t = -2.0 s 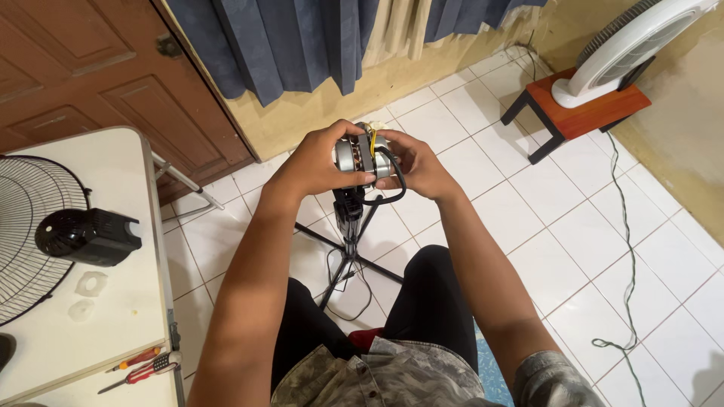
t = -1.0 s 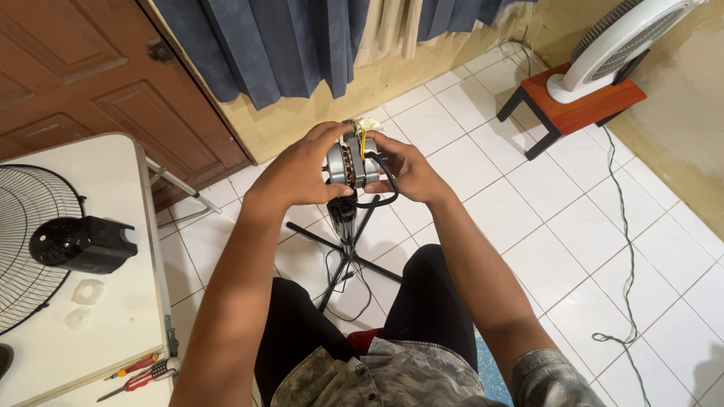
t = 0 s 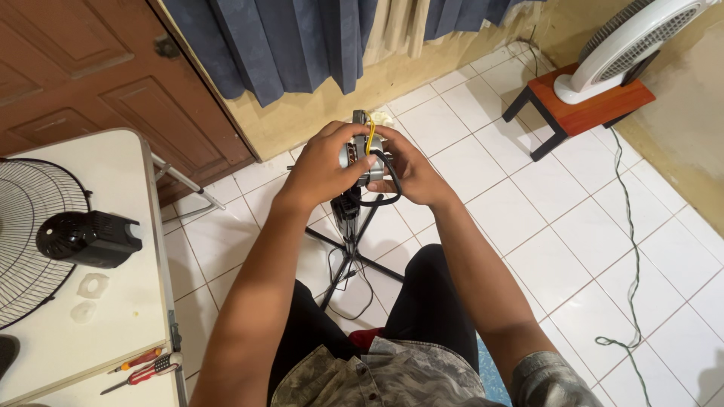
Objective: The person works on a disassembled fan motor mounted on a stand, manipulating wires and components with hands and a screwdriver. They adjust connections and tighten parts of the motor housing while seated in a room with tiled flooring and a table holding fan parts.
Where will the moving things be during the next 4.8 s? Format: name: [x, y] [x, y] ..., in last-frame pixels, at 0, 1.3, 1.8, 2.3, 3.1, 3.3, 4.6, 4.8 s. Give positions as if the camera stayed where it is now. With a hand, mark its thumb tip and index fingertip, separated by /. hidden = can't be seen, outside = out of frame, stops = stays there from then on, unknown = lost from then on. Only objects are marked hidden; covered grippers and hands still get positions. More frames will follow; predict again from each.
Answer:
cream plastic connector bundle with yellow wires: [381, 119] [401, 149] [398, 156] [394, 154] hidden hidden hidden hidden
left hand: [370, 161]/[368, 133] [368, 136]/[373, 133] [365, 142]/[370, 135] [356, 185]/[346, 128] [361, 177]/[351, 137] [362, 177]/[351, 133] [362, 190]/[356, 143] [360, 188]/[353, 142]
right hand: [369, 189]/[370, 128] [367, 178]/[400, 143] [368, 185]/[371, 123] [370, 184]/[360, 133] [374, 185]/[363, 132] [376, 182]/[365, 129] [375, 194]/[360, 142] [375, 195]/[359, 141]

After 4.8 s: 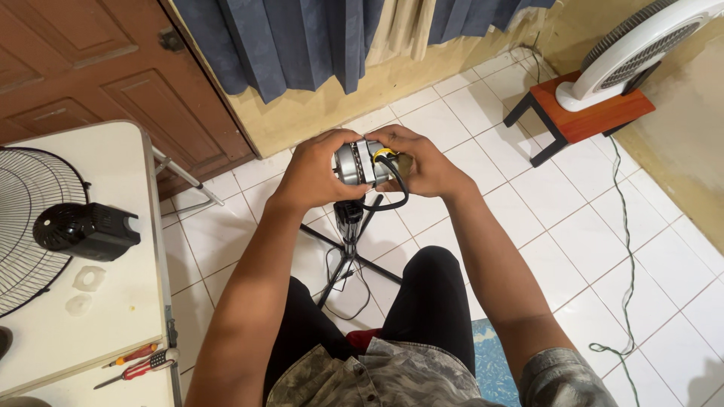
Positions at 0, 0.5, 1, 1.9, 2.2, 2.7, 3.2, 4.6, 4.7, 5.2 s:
left hand: [365, 186]/[359, 140] [367, 184]/[362, 139] [364, 183]/[360, 136] [363, 185]/[358, 133] [360, 186]/[360, 133] [349, 200]/[343, 128] [349, 200]/[346, 135] [367, 189]/[344, 140] [361, 187]/[345, 137] [347, 179]/[345, 130]
right hand: [379, 193]/[365, 139] [376, 191]/[362, 137] [375, 190]/[363, 135] [373, 191]/[361, 136] [372, 192]/[364, 135] [366, 192]/[360, 134] [365, 195]/[360, 137] [382, 199]/[376, 138] [381, 199]/[378, 143] [378, 166]/[368, 129]

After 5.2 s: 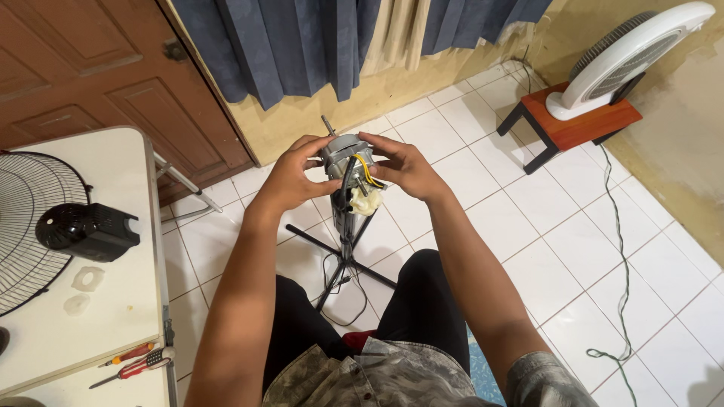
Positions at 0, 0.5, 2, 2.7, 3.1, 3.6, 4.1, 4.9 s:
silver fan motor: [347, 159] [347, 163] [355, 147] [350, 146] stops
left hand: [340, 185]/[338, 138] [335, 197]/[328, 136] [351, 162]/[338, 126] [344, 148]/[327, 120] [342, 145]/[327, 119] [336, 154]/[318, 120] [337, 151]/[333, 131] [339, 151]/[332, 130]
right hand: [371, 172]/[361, 136] [369, 177]/[358, 137] [372, 164]/[370, 123] [368, 156]/[362, 125] [366, 152]/[361, 124] [370, 152]/[366, 125] [377, 136]/[369, 125] [372, 140]/[365, 133]

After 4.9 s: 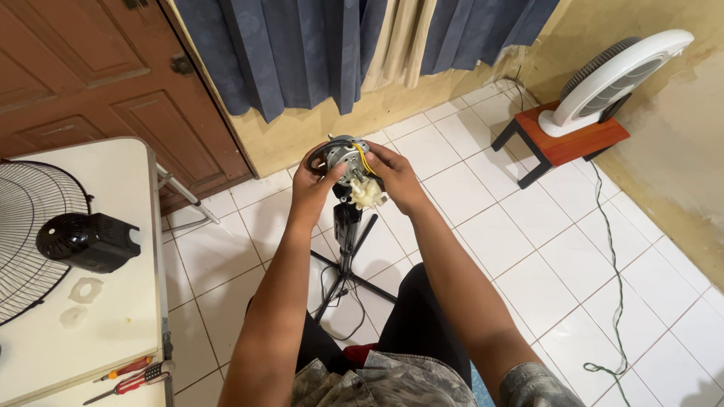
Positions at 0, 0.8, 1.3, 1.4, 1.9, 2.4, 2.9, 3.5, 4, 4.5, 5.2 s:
cream plastic connector bundle with yellow wires: [366, 193] [368, 189] [393, 120] [386, 109] [362, 132] [372, 142] stops
right hand: [370, 154]/[363, 148] [355, 204]/[385, 171] [396, 129]/[388, 112] [393, 109]/[380, 110] [376, 127]/[361, 145] [399, 163]/[401, 155] [367, 159]/[363, 144] [370, 157]/[365, 142] [368, 160]/[369, 143] [339, 207]/[370, 180] [367, 185]/[367, 177]

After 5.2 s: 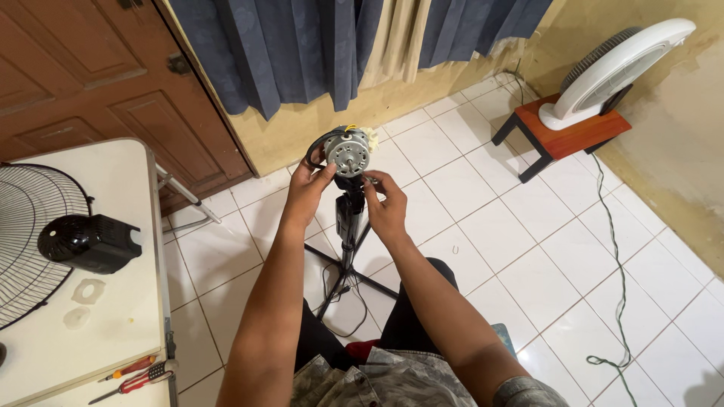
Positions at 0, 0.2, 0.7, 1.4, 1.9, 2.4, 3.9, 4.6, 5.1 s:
silver fan motor: [347, 154] [347, 154] [345, 154] [346, 154] [348, 155] [347, 155] [350, 154] [347, 154] [332, 164]
left hand: [333, 166]/[328, 145] [333, 166]/[328, 145] [330, 166]/[328, 146] [331, 167]/[326, 146] [337, 169]/[329, 145] [331, 164]/[327, 145] [337, 164]/[331, 145] [329, 161]/[325, 143] [313, 175]/[309, 160]
right hand: [366, 182]/[366, 173] [368, 189]/[369, 177] [374, 175]/[379, 163] [375, 159]/[374, 140] [376, 160]/[372, 142] [373, 162]/[370, 145] [369, 160]/[368, 148] [364, 164]/[369, 152] [377, 181]/[380, 172]

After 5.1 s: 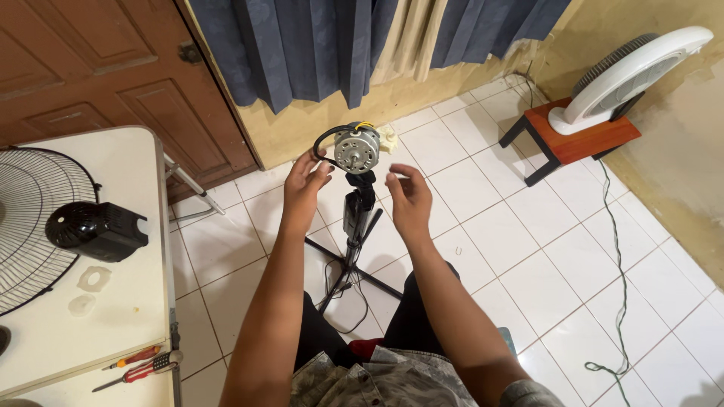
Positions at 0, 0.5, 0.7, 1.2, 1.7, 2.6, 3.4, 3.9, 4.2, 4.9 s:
small metal screw: hidden hidden hidden hidden [105, 386] [130, 382] [119, 380] [147, 340] [202, 309] [343, 238]
left hand: [325, 167]/[322, 152] [261, 237]/[270, 249] [232, 266]/[238, 270] [136, 354]/[134, 349] [102, 406]/[93, 400] [127, 390]/[129, 383] [132, 387]/[131, 383] [133, 386]/[132, 387] [121, 380]/[119, 377] [228, 275]/[228, 271]
right hand: [389, 177]/[392, 169] [334, 225]/[331, 214] [305, 237]/[310, 243] [209, 298]/[210, 294] [143, 344]/[133, 332] [140, 376]/[135, 377] [124, 381]/[122, 378] [165, 335]/[163, 331] [216, 306]/[215, 304] [349, 242]/[349, 237]

